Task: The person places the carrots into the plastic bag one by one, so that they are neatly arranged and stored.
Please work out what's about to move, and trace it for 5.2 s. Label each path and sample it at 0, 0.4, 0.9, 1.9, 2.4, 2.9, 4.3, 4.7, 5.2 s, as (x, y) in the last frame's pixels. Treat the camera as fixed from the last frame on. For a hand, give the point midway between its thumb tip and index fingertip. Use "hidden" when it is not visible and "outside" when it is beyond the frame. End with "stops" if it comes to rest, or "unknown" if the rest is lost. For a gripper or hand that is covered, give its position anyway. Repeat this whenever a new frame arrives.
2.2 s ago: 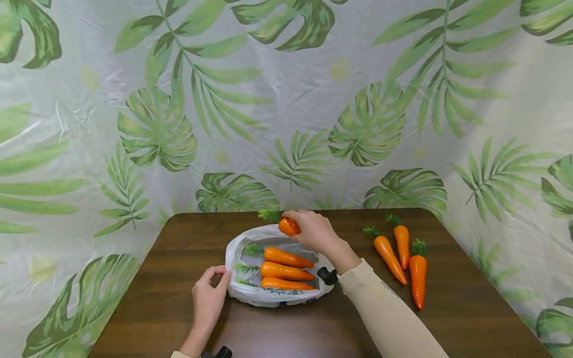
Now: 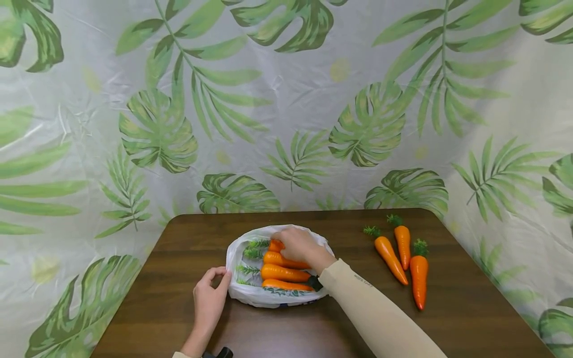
right hand: (280, 244) (281, 245) (285, 235) (330, 220) (359, 225) (371, 234) (381, 245) stops

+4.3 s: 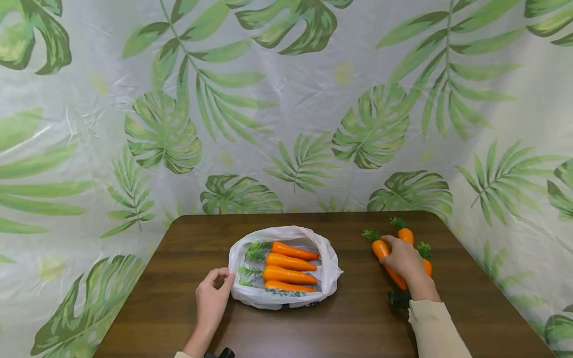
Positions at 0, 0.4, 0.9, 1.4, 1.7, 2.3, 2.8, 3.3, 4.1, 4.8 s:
orange toy carrot: (386, 258) (385, 257) (384, 256) (382, 254) (377, 249) (363, 242) (350, 239) (327, 228) (296, 229) (291, 242)
right hand: (384, 248) (383, 247) (382, 246) (379, 242) (373, 237) (360, 232) (346, 228) (324, 218) (293, 227) (290, 241)

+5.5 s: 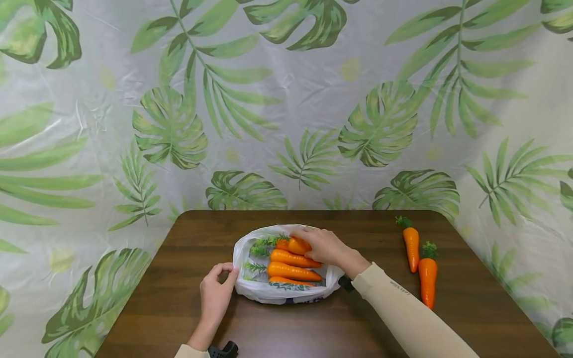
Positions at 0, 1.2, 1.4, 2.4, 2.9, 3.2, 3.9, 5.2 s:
right hand: (301, 244) (329, 226) (336, 225) (377, 229) (395, 229) (400, 230) (398, 235) (398, 228)

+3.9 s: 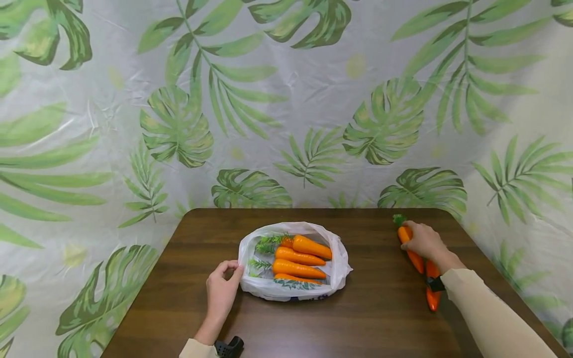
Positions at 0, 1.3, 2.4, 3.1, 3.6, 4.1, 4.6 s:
orange toy carrot: (409, 245) (408, 240) (392, 241) (365, 233) (337, 226) (312, 224) (302, 241)
right hand: (404, 234) (403, 227) (390, 229) (363, 222) (337, 217) (313, 219) (303, 238)

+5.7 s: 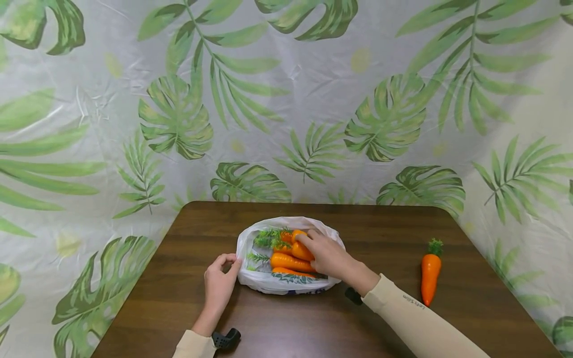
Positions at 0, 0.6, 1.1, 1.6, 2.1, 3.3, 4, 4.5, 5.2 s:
right hand: (306, 249) (307, 251) (317, 242) (338, 236) (370, 237) (420, 250) (427, 260) (424, 260) (422, 261)

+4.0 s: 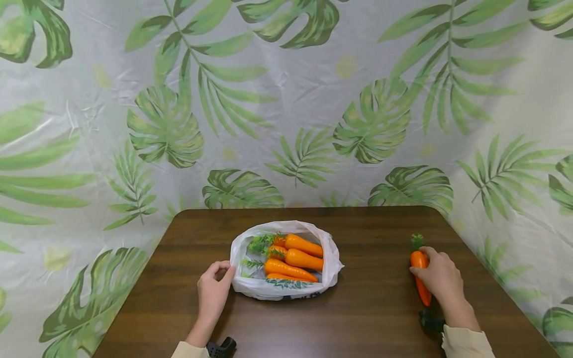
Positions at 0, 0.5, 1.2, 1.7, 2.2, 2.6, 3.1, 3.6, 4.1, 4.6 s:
orange toy carrot: (421, 273) (419, 274) (418, 273) (410, 271) (404, 264) (398, 258) (380, 249) (361, 240) (339, 234) (318, 233)
right hand: (418, 258) (415, 259) (414, 259) (406, 255) (401, 249) (395, 240) (377, 232) (359, 227) (338, 224) (317, 224)

